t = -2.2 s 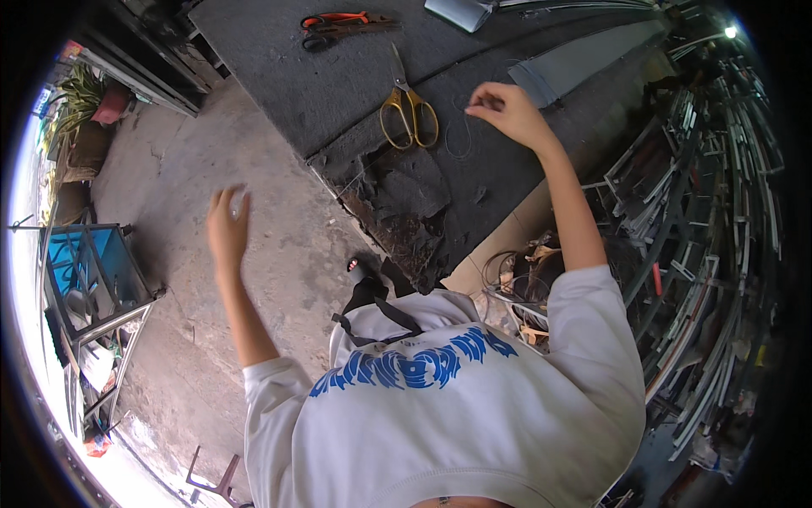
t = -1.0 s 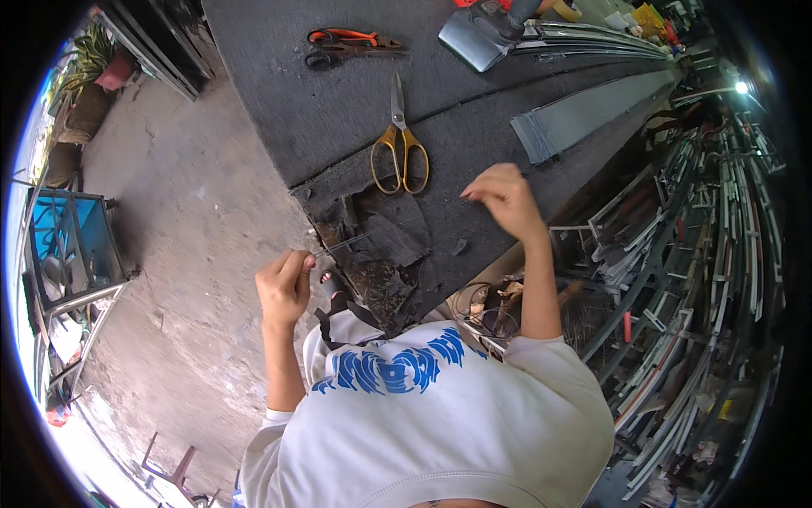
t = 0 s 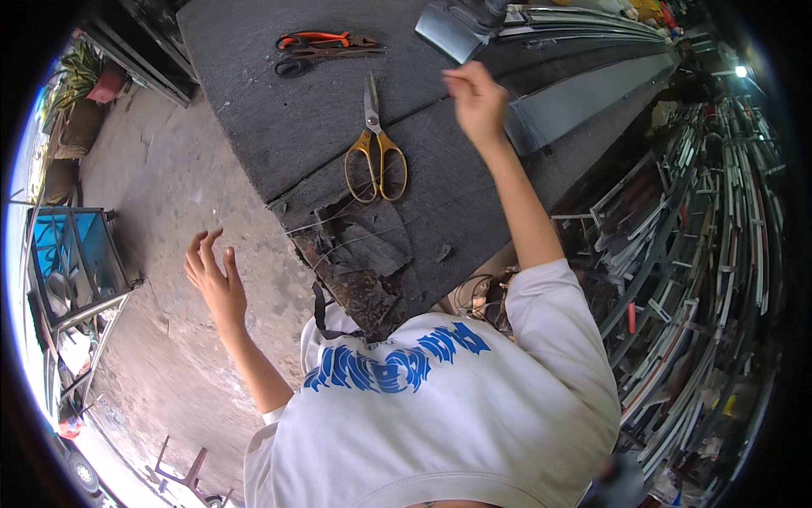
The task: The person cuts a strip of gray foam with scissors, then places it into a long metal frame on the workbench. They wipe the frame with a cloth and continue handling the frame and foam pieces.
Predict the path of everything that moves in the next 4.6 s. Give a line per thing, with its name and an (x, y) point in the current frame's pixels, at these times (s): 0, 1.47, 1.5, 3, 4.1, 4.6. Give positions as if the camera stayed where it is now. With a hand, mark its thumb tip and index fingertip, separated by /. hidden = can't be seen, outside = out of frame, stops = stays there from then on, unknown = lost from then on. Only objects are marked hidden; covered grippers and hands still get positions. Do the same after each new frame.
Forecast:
bunch of thin gray cords: (349, 213) (407, 240) (396, 255) (248, 315) (198, 352) (176, 369)
left hand: (227, 246)/(217, 232) (464, 145)/(455, 166) (463, 131)/(465, 154) (153, 384)/(157, 385) (101, 414)/(124, 427) (140, 399)/(157, 403)
right hand: (452, 76)/(446, 75) (429, 199)/(427, 207) (415, 206)/(414, 218) (352, 223)/(342, 245) (357, 255)/(311, 233) (212, 330)/(208, 321)

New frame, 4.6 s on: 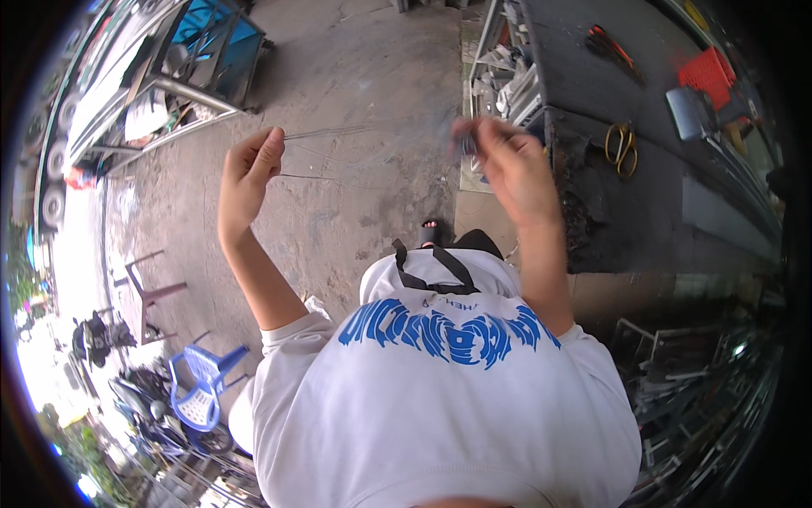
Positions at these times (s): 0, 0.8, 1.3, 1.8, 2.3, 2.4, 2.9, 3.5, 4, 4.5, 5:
bunch of thin gray cords: (368, 130) (296, 273) (208, 304) (163, 320) (195, 304) (267, 276) (217, 307) (208, 307) (215, 297) (230, 249) hidden
left hand: (263, 129)/(271, 153) (139, 313)/(152, 317) (97, 330)/(106, 334) (147, 325)/(152, 323) (130, 358)/(132, 355) (135, 359)/(139, 359) (194, 303)/(209, 301) (108, 347)/(112, 345) (134, 310)/(132, 314) (213, 245)/(218, 244) (228, 181)/(224, 187)
right hand: (480, 126)/(458, 122) (709, 192)/(711, 192) (663, 192)/(654, 214) (179, 328)/(181, 321) (247, 278)/(268, 276) (245, 287)/(268, 286) (210, 298)/(224, 298) (379, 243)/(391, 242) (334, 239)/(347, 236) (247, 260)/(246, 244) (501, 179)/(522, 163)

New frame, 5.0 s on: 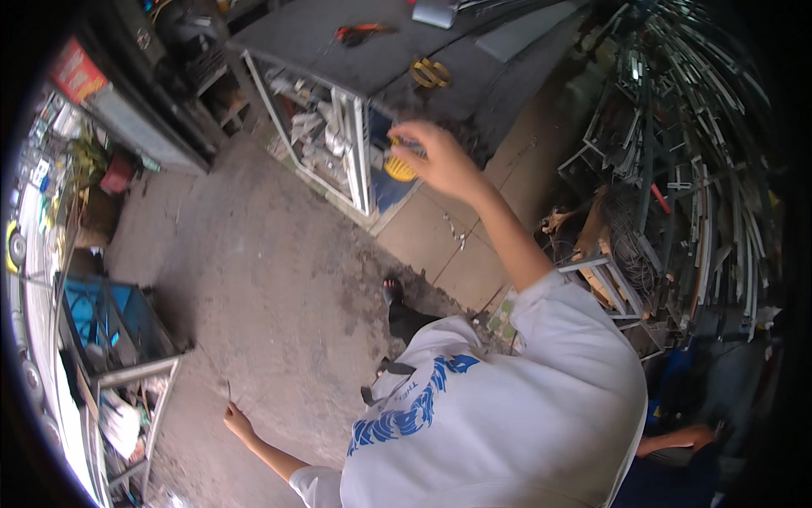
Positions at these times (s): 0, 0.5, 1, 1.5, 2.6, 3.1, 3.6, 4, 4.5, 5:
yellow-handled scissors: (426, 70) (418, 68) (510, 89) (602, 137) (613, 74) (613, 41) (611, 21) (587, 7) (584, 4) outside
left hand: (231, 398)/(234, 406) (311, 242)/(299, 231) (362, 114)/(361, 105) (484, 78)/(482, 68) unknown
right hand: (395, 153)/(394, 135) (413, 85)/(431, 78) (493, 94)/(497, 104) (595, 136)/(597, 149) (609, 71)/(611, 76) (610, 39)/(610, 41) (605, 18)/(603, 18) (587, 8)/(587, 6) (586, 7)/(586, 6) outside

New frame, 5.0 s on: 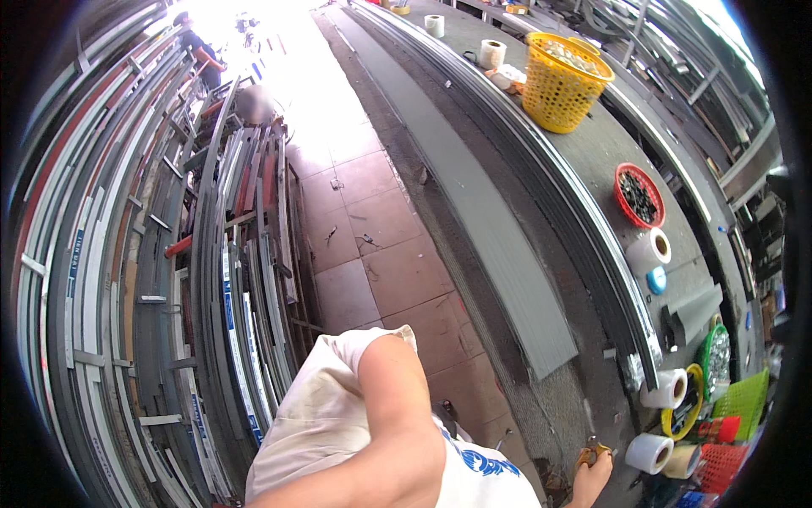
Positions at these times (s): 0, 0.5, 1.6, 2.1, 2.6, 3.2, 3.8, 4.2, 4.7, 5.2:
yellow-handled scissors: (593, 448) (461, 202) (319, 38) (318, 17) (321, 16) (314, 10) stops
long gray pleated strip: (457, 171) (457, 171) (457, 171) (457, 171) (457, 171) (457, 171) (457, 171) (457, 171) (328, 8) (329, 9)
right hand: (590, 459)/(592, 452) (460, 204)/(458, 200) (317, 40)/(319, 41) (319, 17)/(319, 18) (317, 16)/(319, 17) (313, 8)/(310, 13) stops

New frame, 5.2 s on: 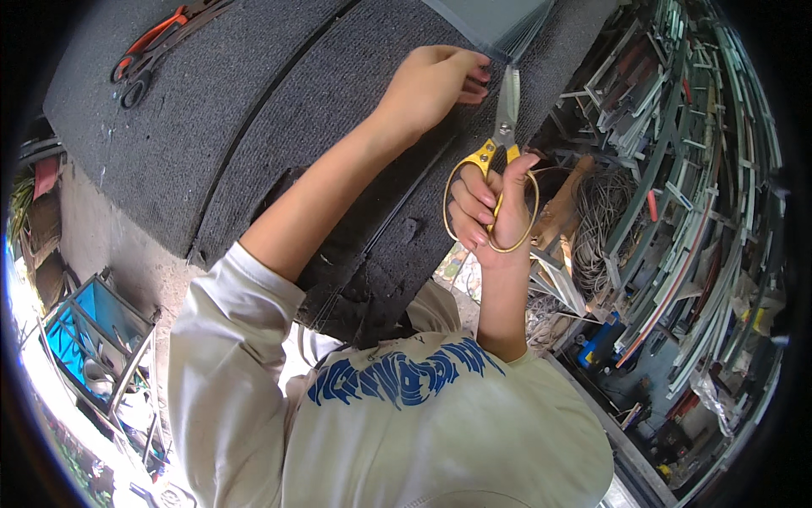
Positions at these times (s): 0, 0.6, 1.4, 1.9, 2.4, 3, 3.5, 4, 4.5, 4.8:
yellow-handled scissors: (500, 157) (536, 178) (552, 175) (582, 181) (558, 180) (550, 180) (551, 145) (540, 158) (532, 152) (535, 132)
long gray pleated strip: (495, 23) (513, 12) (507, 17) (503, 13) (502, 17) (505, 20) (502, 19) (508, 15) (539, 5) (578, 10)
left hand: (479, 52)/(485, 61) (545, 51)/(538, 67) (561, 52)/(563, 97) (550, 51)/(565, 74) (554, 54)/(564, 77) (558, 71)/(562, 92) (553, 76)/(550, 98) (542, 59)/(564, 80) (549, 62)/(511, 62) (517, 36)/(505, 57)
right hand: (544, 153)/(493, 203) (579, 180)/(515, 225) (595, 181)/(532, 222) (624, 191)/(550, 222) (598, 185)/(541, 228) (582, 173)/(530, 216) (586, 129)/(533, 172) (592, 164)/(518, 195) (554, 145)/(498, 185) (581, 138)/(495, 170)

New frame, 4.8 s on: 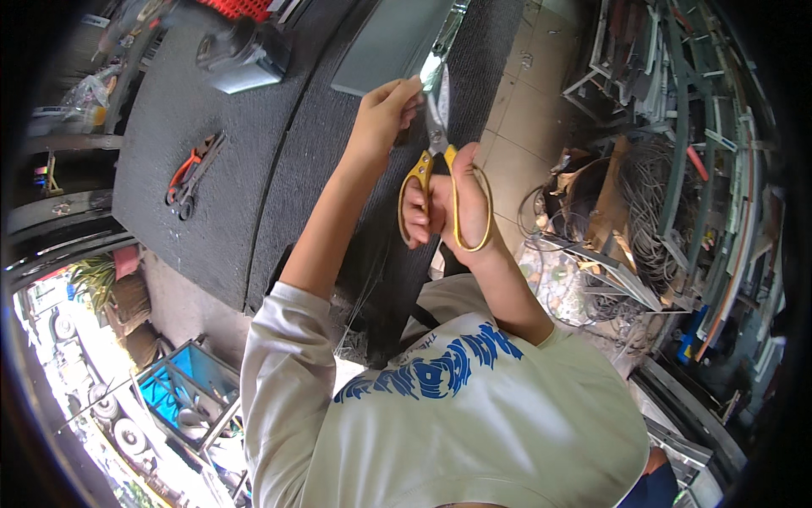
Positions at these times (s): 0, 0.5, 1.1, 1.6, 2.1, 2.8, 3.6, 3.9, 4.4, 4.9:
yellow-handled scissors: (440, 159) (433, 158) (444, 152) (458, 172) (452, 114) (448, 99) (483, 35) (477, 39) (317, 120) (214, 183)
bunch of thin gray cords: hidden hidden hidden hidden hidden hidden (365, 244) (360, 287) (368, 255) (390, 253)
long gray pleated strip: (396, 41) (434, 28) (422, 31) (419, 27) (418, 16) outside outside stops
left hand: (413, 76)/(418, 99) (404, 88)/(412, 106) (400, 85)/(402, 112) (399, 87)/(403, 115) (396, 89)/(401, 116) (403, 94)/(420, 120) (319, 369)/(322, 360) (323, 398)/(336, 394) (364, 320)/(369, 323) (450, 244)/(449, 248)
right hand: (487, 141)/(424, 204) (459, 135)/(414, 200) (447, 133)/(445, 193) (485, 145)/(452, 219) (486, 81)/(470, 158) (458, 83)/(484, 141) (477, 50)/(513, 61) (468, 52)/(508, 58) (332, 128)/(348, 91) (408, 103)/(397, 95)

